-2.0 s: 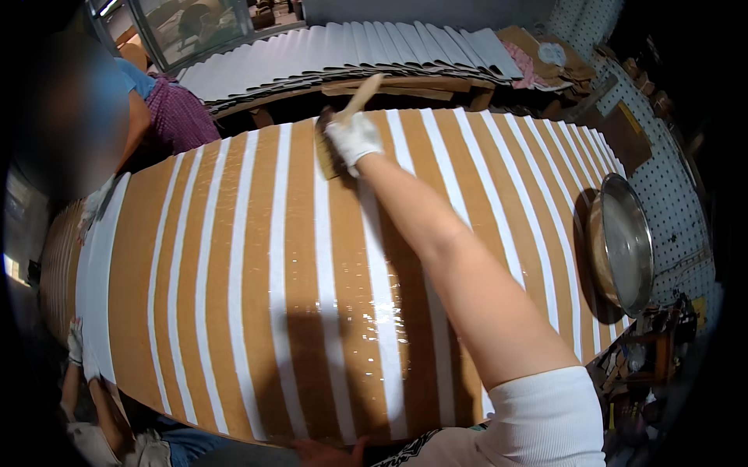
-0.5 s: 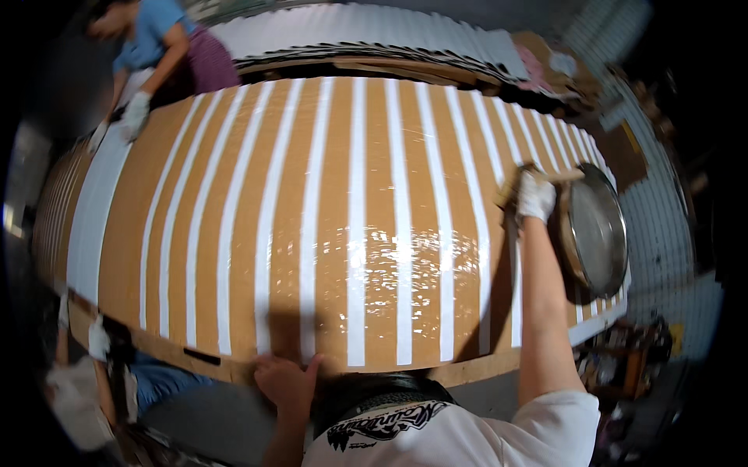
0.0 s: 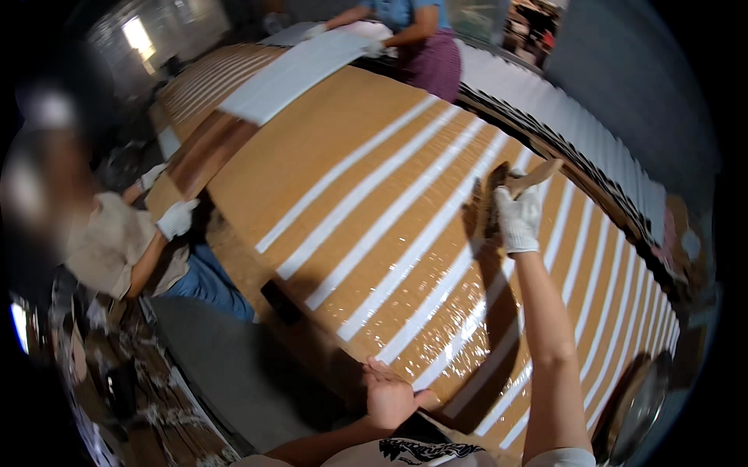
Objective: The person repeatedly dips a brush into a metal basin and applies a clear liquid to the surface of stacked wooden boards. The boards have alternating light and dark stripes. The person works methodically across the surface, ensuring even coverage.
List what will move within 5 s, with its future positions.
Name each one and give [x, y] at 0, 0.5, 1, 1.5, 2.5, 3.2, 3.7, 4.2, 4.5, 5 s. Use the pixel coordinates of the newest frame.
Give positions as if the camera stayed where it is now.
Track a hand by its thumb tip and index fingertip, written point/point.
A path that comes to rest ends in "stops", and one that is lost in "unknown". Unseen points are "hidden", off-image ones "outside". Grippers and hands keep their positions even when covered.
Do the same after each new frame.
wide wooden-handled brush: [503, 194] [551, 256] [607, 379] [436, 228] [438, 296] [575, 418] [397, 321] [522, 410] [559, 429] [584, 418]
left hand: [427, 393]/[381, 365] [419, 387]/[376, 356] [416, 384]/[378, 355] [418, 389]/[381, 360] [351, 359]/[355, 340] [342, 359]/[353, 338] [342, 356]/[354, 338] [369, 352]/[342, 323] [375, 355]/[334, 326] [377, 358]/[330, 317]
right hand: [502, 187]/[516, 177] [558, 254]/[570, 245] [616, 370]/[626, 366] [423, 241]/[441, 222] [425, 298]/[437, 286] [581, 410]/[592, 406] [384, 326]/[391, 317] [518, 412]/[531, 400] [557, 430]/[570, 419] [576, 422]/[590, 408]

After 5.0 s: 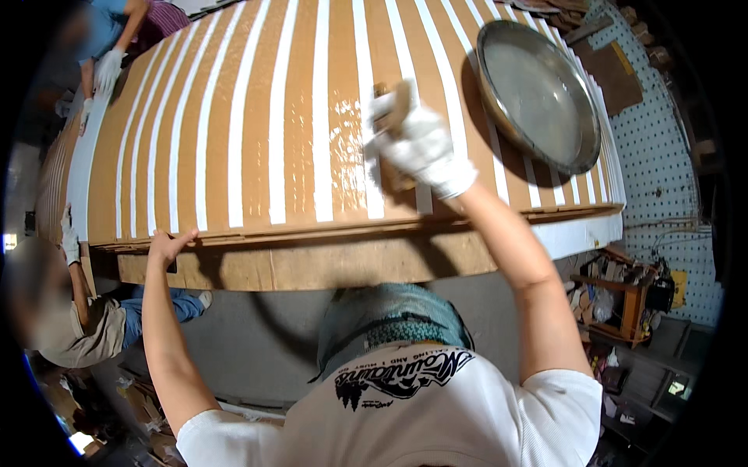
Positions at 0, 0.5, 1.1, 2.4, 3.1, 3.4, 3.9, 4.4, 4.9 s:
wide wooden-handled brush: [392, 126] [390, 57] [383, 40] [565, 118] [610, 143] [620, 142] [596, 118] [603, 111] [569, 76]
round metal basin: [538, 97] [538, 97] [538, 97] [510, 94] [578, 111] stops
left hand: [196, 234]/[165, 237] [203, 240]/[160, 236] [188, 246]/[173, 244] [415, 41]/[419, 56] [515, 47]/[518, 64] [521, 49]/[521, 69] [511, 139]/[505, 143] [462, 235]/[455, 229] [411, 255]/[414, 226]
right hand: [387, 138]/[380, 111] [389, 50]/[390, 37] [382, 39]/[387, 32] [577, 108]/[573, 104] [629, 144]/[620, 133] [638, 147]/[630, 133] [602, 107]/[596, 103] [620, 96]/[611, 94] [591, 73]/[582, 68]

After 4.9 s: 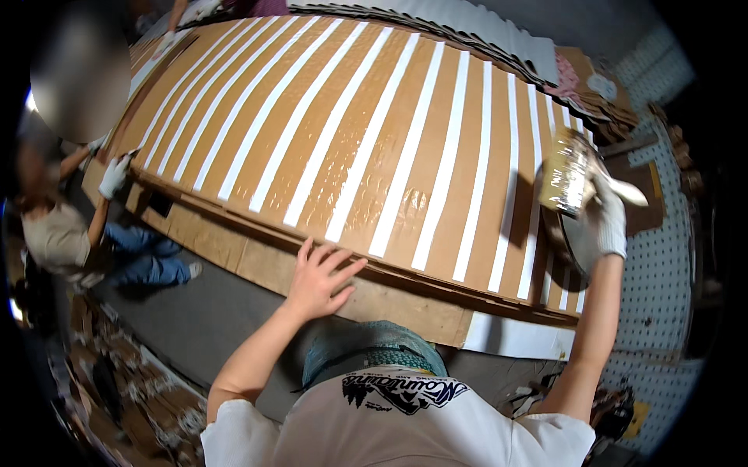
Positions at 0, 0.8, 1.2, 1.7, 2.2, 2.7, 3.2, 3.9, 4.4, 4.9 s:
wide wooden-handled brush: [575, 175] [430, 74] [438, 45] [396, 143] [388, 197] [375, 252] [421, 252] [452, 160] [468, 64] [465, 79]
left hand: [352, 288]/[363, 263] [337, 287]/[352, 271] [342, 306]/[349, 282] [336, 277]/[352, 266] [334, 275]/[355, 256] [324, 271]/[341, 253] [342, 281]/[372, 260] [344, 281]/[369, 265] [341, 299]/[353, 290] [346, 292]/[353, 283]
right hand: [598, 176]/[592, 171] [438, 79]/[454, 78] [448, 51]/[456, 44] [413, 147]/[404, 134] [407, 206]/[397, 192] [399, 254]/[389, 240] [441, 259]/[440, 249] [461, 169]/[482, 166] [473, 70]/[485, 68] [475, 83]/[475, 80]

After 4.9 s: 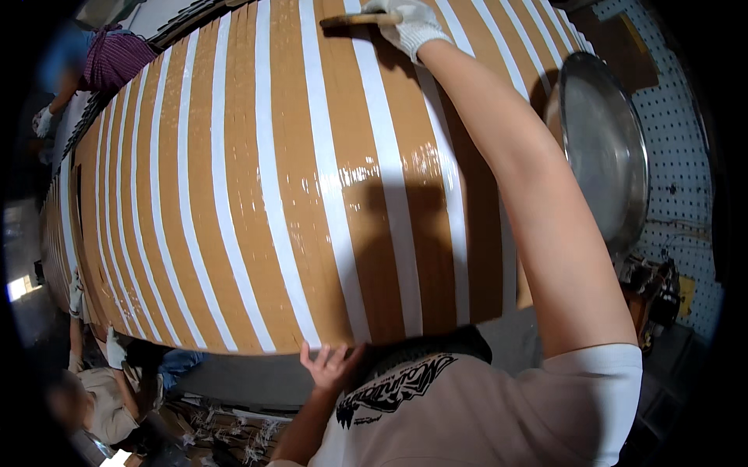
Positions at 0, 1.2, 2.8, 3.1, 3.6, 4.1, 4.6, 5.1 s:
wide wooden-handled brush: [356, 21] [458, 288] [312, 2] outside outside outside [321, 283] [272, 304]
left hand: [358, 350]/[359, 346] [344, 344]/[360, 331] [363, 352]/[367, 345] [359, 354]/[363, 346] [362, 356]/[364, 349] [380, 360]/[376, 351] [371, 339]/[372, 334] [276, 349]/[256, 341]
right hand: [375, 19]/[372, 13] [481, 299]/[480, 282] outside outside outside [265, 0]/outside [354, 263]/[317, 259] [306, 299]/[274, 293]

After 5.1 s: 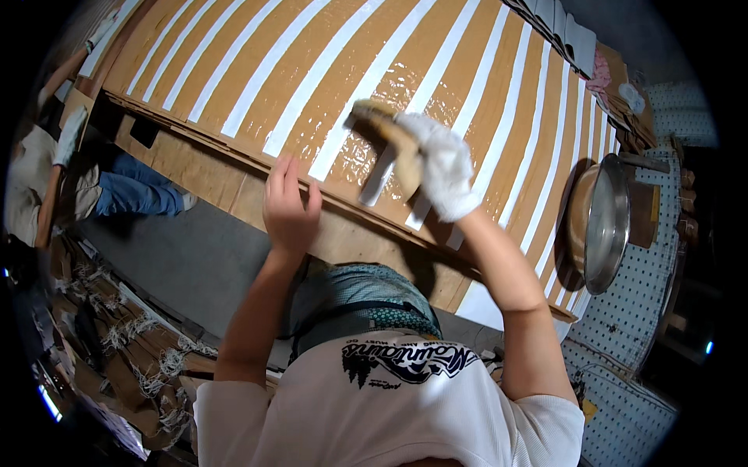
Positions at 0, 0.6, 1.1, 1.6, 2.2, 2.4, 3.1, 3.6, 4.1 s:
wide wooden-handled brush: [383, 130] [401, 227] [480, 217] [459, 191] [559, 73] [561, 58] [543, 25] outside [542, 39]
left hand: [311, 187]/[302, 164] [316, 180]/[291, 162] [352, 200]/[287, 171] [350, 203]/[287, 177] [331, 219]/[279, 177] [337, 220]/[284, 173] [345, 218]/[285, 176] [348, 217]/[287, 174] [344, 224]/[283, 187]
right hand: [417, 145]/[402, 120] [432, 221]/[416, 202] [495, 233]/[490, 219] [468, 209]/[482, 204] [558, 77]/[567, 77] [561, 66]/[572, 65] [548, 31]/[557, 36] [444, 0]/outside [546, 33]/[549, 41]

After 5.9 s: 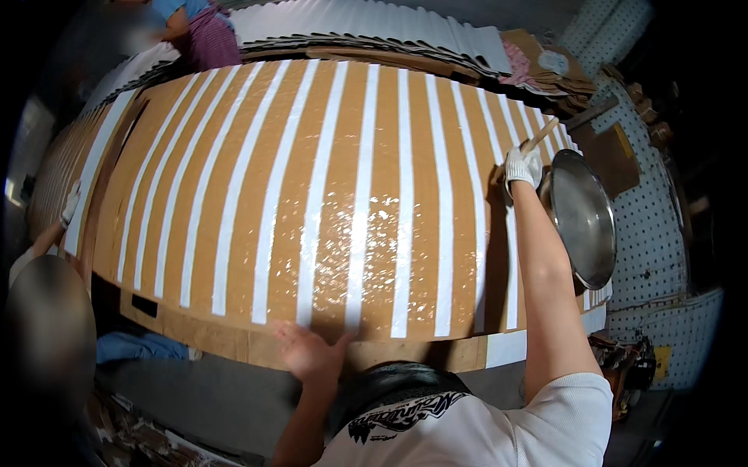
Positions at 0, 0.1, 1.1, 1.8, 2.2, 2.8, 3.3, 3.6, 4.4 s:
wide wooden-handled brush: [514, 166] [478, 134] [381, 194] [516, 276] [275, 264] [541, 295] [555, 406] [554, 421] [617, 262]
round metal basin: [581, 218] [581, 218] [581, 218] [581, 218] [581, 218] [581, 218] [581, 218] [581, 218] [548, 221]
left hand: [353, 336]/[287, 321] [354, 335]/[288, 320] [338, 329]/[293, 314] [300, 352]/[299, 331] [274, 339]/[273, 315] [272, 334]/[269, 310] [481, 357]/[489, 346] [537, 338]/[536, 329] [510, 185]/[512, 198]
right hand: [497, 137]/[501, 144] [461, 126]/[465, 135] [372, 207]/[383, 218] [509, 267]/[524, 258] [277, 280]/[286, 260] [534, 299]/[543, 309] [570, 410]/[566, 397] [564, 427]/[560, 415] [631, 261]/[621, 251]

